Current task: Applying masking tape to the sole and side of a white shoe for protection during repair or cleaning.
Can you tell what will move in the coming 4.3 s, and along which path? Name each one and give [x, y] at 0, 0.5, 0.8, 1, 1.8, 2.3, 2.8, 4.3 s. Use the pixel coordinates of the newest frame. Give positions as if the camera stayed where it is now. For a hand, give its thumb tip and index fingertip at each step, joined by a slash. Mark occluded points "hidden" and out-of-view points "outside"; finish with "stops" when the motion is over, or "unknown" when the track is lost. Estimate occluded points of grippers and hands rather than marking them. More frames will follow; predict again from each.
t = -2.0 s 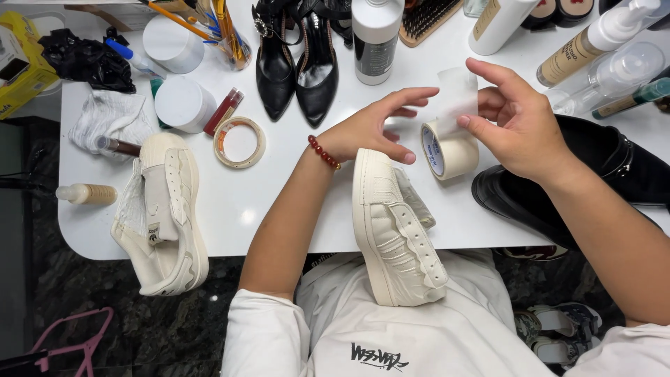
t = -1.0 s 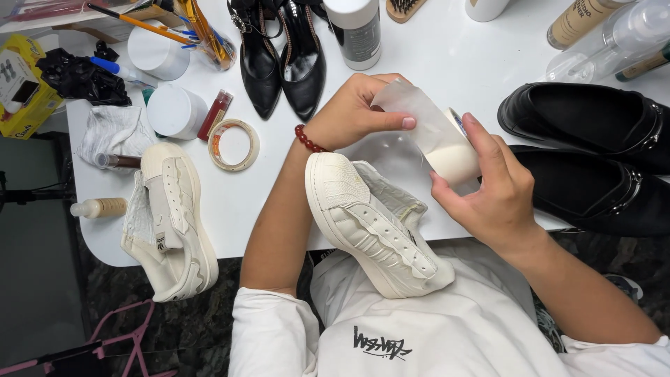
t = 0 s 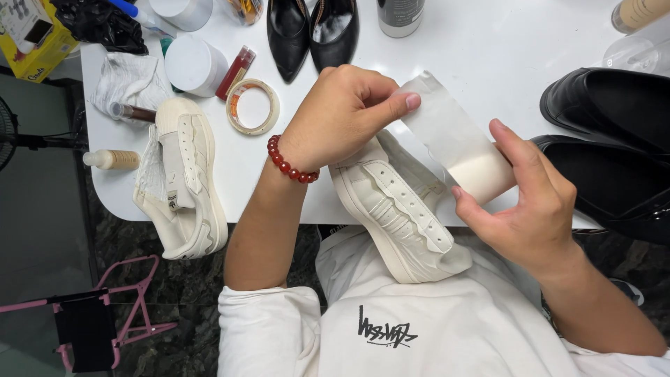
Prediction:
white shell-toe sneaker: [398, 212] [398, 212] [398, 212] [398, 212] [411, 214] [376, 169] [361, 143] [381, 199]
wide masking tape roll: [482, 173] [482, 201] [472, 201] [475, 211] [513, 271] [492, 210] [418, 223] [452, 255]
left hand: [418, 105]/[393, 124] [409, 113]/[398, 128] [424, 136]/[410, 143] [435, 152]/[423, 154] [380, 148]/[390, 113] [364, 228]/[350, 195] [369, 225]/[365, 212] [401, 310]/[386, 317]
right hand: [460, 185]/[496, 122] [463, 208]/[498, 147] [454, 210]/[489, 145] [450, 220]/[489, 154] [453, 195]/[451, 212] [456, 269]/[447, 258] [424, 234]/[421, 224] [476, 276]/[469, 252]

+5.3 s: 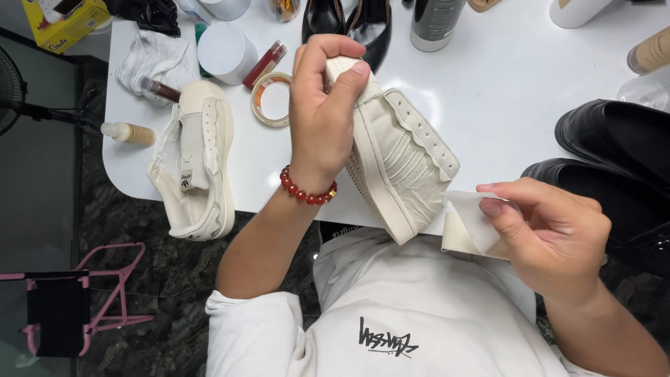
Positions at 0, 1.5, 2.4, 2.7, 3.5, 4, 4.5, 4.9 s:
white shell-toe sneaker: [396, 155] [398, 154] [398, 160] [396, 133] [396, 133] [385, 131] [382, 134] [377, 123]
wide masking tape roll: [469, 232] [433, 246] [483, 208] [484, 186] [505, 90] [439, 67] [396, 60] [414, 58]
left hand: [359, 69]/[358, 54] [367, 124]/[376, 91] [406, 56]/[410, 40] [497, 194]/[482, 169] [377, 176]/[368, 152] [374, 182]/[370, 179] [376, 171]/[370, 166] [401, 202]/[369, 166]
right hand: [485, 200]/[487, 187] [435, 176]/[435, 170] [531, 202]/[534, 194] [485, 187]/[487, 171] [532, 99]/[483, 51] [447, 101]/[413, 95] [410, 76]/[378, 76] [427, 87]/[396, 82]

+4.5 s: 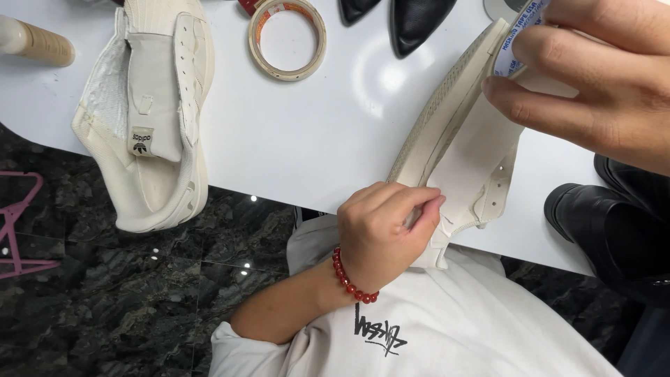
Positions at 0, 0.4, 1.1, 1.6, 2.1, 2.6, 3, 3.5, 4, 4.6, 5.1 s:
white shell-toe sneaker: [455, 147] [456, 130] [413, 179] [381, 173] [357, 177] [420, 178] [401, 181] [380, 196] [399, 212] [395, 219] [396, 220]
wide masking tape roll: [539, 58] [563, 62] [576, 239] [556, 197] [598, 199] [539, 227] [503, 230] [482, 276] [468, 325] [470, 312] [474, 314]
left hand: [438, 198]/[435, 194] [460, 246]/[437, 195] [363, 231]/[392, 181] [469, 294]/[472, 150] [457, 173]/[473, 151] [385, 206]/[374, 179] [364, 192]/[353, 164] [370, 229]/[352, 215] [374, 235]/[365, 226] [374, 239]/[375, 233] [380, 237]/[379, 233]
right hand: [541, 87]/[497, 71] [545, 103]/[507, 82] [563, 262]/[533, 199] [548, 224]/[535, 127] [611, 207]/[650, 104] [530, 252]/[478, 184] [496, 245]/[426, 161] [494, 298]/[430, 199] [468, 353]/[426, 291] [461, 358]/[427, 305] [475, 355]/[435, 302]

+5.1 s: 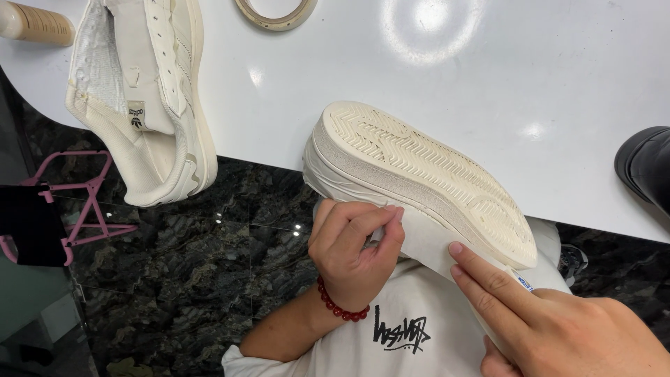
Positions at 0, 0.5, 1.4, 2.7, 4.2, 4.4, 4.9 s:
white shell-toe sneaker: [419, 191] [420, 188] [425, 187] [425, 186] [433, 188] [438, 193] [441, 191]
wide masking tape roll: [515, 298] [516, 297] [513, 317] [518, 346] [531, 358] [526, 352] [538, 359]
left hand: [399, 211]/[393, 209] [399, 210]/[395, 206] [404, 210]/[396, 199] [400, 220]/[405, 201] [393, 222]/[417, 208] [397, 249]/[414, 209] [389, 222]/[411, 209]
right hand: [517, 339]/[474, 276] [514, 338]/[473, 275] [514, 339]/[473, 278] [509, 351]/[473, 286] [508, 336]/[477, 283] [502, 344]/[475, 289] [501, 349]/[475, 291]

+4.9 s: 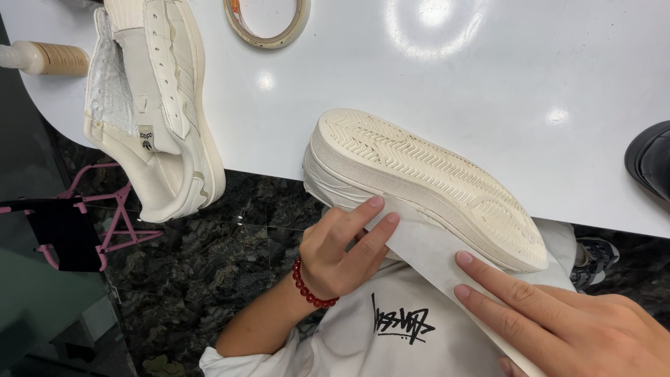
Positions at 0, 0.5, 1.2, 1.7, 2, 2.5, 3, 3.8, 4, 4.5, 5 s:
white shell-toe sneaker: [423, 194] [415, 190] [417, 190] [437, 181] [442, 182] [437, 189] [435, 190] [435, 192] [437, 191] [438, 194] [445, 199]
wide masking tape roll: [523, 356] [525, 356] [528, 352] [535, 325] [569, 262] [537, 248] [537, 237] [536, 235] [538, 233] [537, 233] [544, 241]
left hand: [378, 225]/[393, 213] [383, 229]/[394, 215] [374, 220]/[389, 200] [387, 188]/[400, 164] [382, 183]/[398, 158] [375, 197]/[385, 179] [373, 211]/[379, 188] [371, 206]/[376, 182] [368, 205]/[377, 183] [368, 203]/[374, 182] [382, 231]/[378, 199]
right hand: [494, 346]/[467, 289] [497, 352]/[468, 288] [512, 336]/[469, 278] [505, 328]/[472, 268] [508, 307]/[470, 278] [506, 300]/[472, 264] [505, 287]/[475, 261] [513, 284]/[486, 265] [511, 283]/[483, 263] [517, 279]/[490, 267] [520, 287]/[492, 271]

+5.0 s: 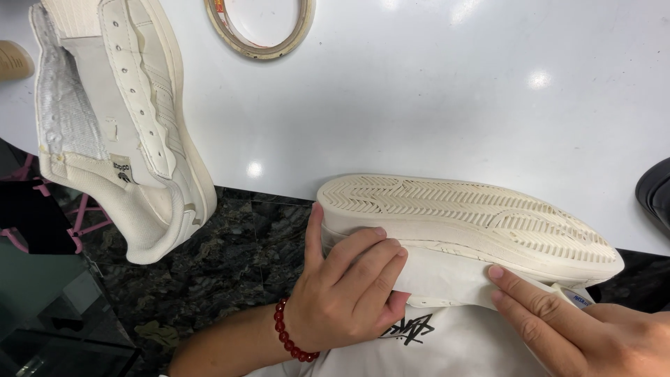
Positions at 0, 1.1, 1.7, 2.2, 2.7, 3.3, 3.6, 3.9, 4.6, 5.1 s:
wide masking tape roll: [574, 302] [577, 301] [580, 300] [581, 297] [583, 304] [577, 303] [580, 305] [583, 303] [587, 304] [579, 303]
left hand: [401, 286]/[399, 254] [400, 280]/[401, 255] [396, 284]/[401, 245] [410, 275]/[410, 259] [405, 284]/[422, 255] [421, 282]/[431, 262] [417, 281]/[431, 254] [416, 283]/[419, 265] [416, 286]/[423, 269] [428, 307]/[422, 260]
right hand: [534, 325]/[504, 303] [538, 320]/[507, 296] [543, 318]/[506, 292] [539, 316]/[505, 283] [551, 309]/[509, 287] [543, 324]/[507, 299] [541, 322]/[513, 299] [547, 319]/[514, 296] [546, 322]/[522, 302] [546, 328]/[512, 292]

